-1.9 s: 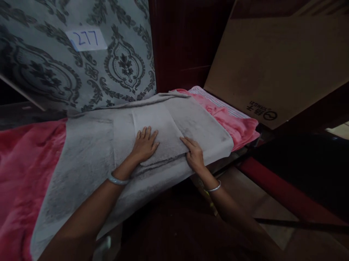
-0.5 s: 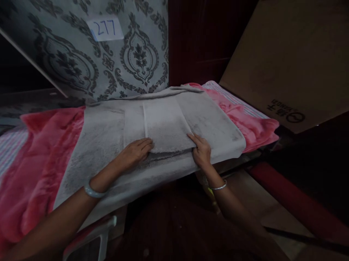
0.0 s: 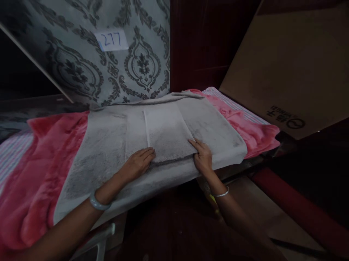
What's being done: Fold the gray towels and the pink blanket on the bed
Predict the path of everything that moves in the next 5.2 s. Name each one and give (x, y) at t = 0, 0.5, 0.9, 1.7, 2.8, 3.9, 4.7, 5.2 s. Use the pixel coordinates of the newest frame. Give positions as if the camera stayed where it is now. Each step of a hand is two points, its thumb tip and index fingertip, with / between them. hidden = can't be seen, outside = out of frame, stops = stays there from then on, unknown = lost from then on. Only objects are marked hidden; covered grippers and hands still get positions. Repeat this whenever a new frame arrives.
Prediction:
left hand: (148, 160)/(156, 157) (145, 155)/(151, 155) (157, 127)/(158, 120) (155, 114)/(150, 109) (163, 132)/(158, 119) (160, 163)/(164, 146) (159, 162)/(165, 150) (157, 160)/(165, 151)
right hand: (197, 154)/(188, 140) (168, 144)/(162, 134) (153, 158)/(147, 145) (157, 116)/(154, 108) unknown

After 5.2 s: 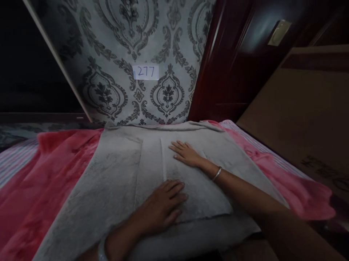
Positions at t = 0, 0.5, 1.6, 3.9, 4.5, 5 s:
small gray towel: (177, 174) (177, 174) (177, 174) (172, 170) (190, 120) (170, 190)
left hand: (176, 211)/(188, 199) (178, 209)/(189, 198) (176, 174)/(179, 164) (174, 139)/(171, 134) (203, 79)/(193, 66) (162, 225)/(164, 229)
right hand: (173, 157)/(168, 148) (181, 143)/(181, 135) (196, 221)/(184, 204) (200, 200)/(190, 184) (179, 156)/(174, 138) (210, 172)/(193, 175)

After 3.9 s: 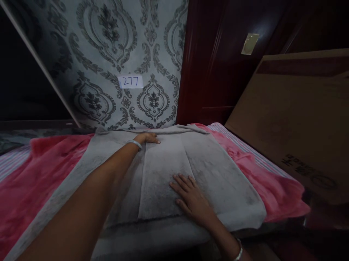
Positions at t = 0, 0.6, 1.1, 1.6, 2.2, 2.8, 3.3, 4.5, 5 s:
small gray towel: (157, 173) (155, 125) (141, 193) (147, 188) (144, 196) (144, 198) (142, 200) (143, 195) (146, 192)
left hand: (159, 143)/(158, 138) (161, 90)/(155, 79) (131, 222)/(134, 226) (134, 223)/(147, 213) (125, 236)/(133, 217) (125, 237)/(133, 224) (126, 234)/(133, 223) (113, 225)/(121, 212) (119, 226)/(127, 223)
right hand: (175, 200)/(168, 185) (154, 158)/(151, 141) (184, 172)/(171, 176) (180, 177)/(181, 163) (155, 251)/(147, 229) (160, 231)/(145, 220) (158, 227)/(147, 219) (158, 219)/(151, 213) (167, 231)/(160, 225)

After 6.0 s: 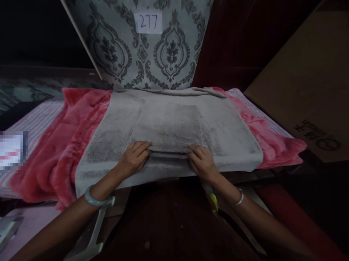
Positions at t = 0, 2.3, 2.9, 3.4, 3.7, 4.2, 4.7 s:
left hand: (147, 154)/(150, 155) (161, 160)/(166, 159) (167, 165)/(177, 163) (158, 151)/(153, 136) (155, 151)/(151, 136) (166, 153)/(168, 138) (167, 154)/(170, 139)

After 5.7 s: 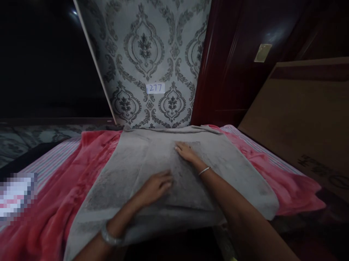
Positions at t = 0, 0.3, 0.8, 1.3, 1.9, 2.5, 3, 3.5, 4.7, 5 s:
left hand: (170, 182)/(175, 175) (166, 147)/(164, 141) (163, 146)/(157, 142) (163, 146)/(157, 142) (163, 146)/(157, 142) (166, 148)/(164, 143) (167, 153)/(165, 147) (173, 182)/(173, 167) (176, 151)/(172, 145) (164, 145)/(161, 141)
right hand: (176, 148)/(176, 143) (184, 147)/(186, 142) (183, 147)/(186, 143) (192, 147)/(194, 143) (198, 149)/(199, 146) (185, 152)/(188, 146) (187, 155)/(189, 149) (184, 177)/(186, 165) (185, 153)/(186, 148) (188, 148)/(187, 144)

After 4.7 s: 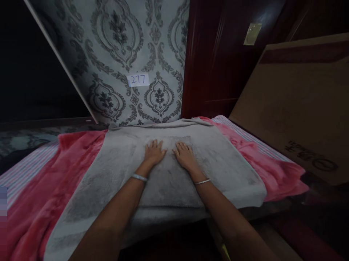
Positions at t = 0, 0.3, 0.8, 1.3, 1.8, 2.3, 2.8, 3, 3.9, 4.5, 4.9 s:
small gray towel: (166, 169) (166, 169) (166, 169) (166, 169) (166, 169) (166, 169) (166, 169) (166, 169) (163, 176) (162, 177) (163, 175)
left hand: (165, 149)/(161, 142) (152, 144)/(149, 139) (175, 145)/(175, 139) (144, 145)/(141, 141) (178, 166)/(177, 154) (139, 165)/(137, 156) (182, 191)/(180, 174) (165, 187)/(164, 171) (122, 199)/(117, 186) (135, 210)/(128, 207) (149, 216)/(152, 210)
right hand: (174, 150)/(175, 144) (177, 145)/(177, 140) (180, 145)/(181, 140) (181, 144)/(181, 140) (181, 159)/(178, 150) (181, 158)/(178, 149) (184, 174)/(180, 164) (185, 174)/(181, 163) (203, 194)/(201, 187) (193, 194)/(196, 190) (193, 194)/(195, 189)

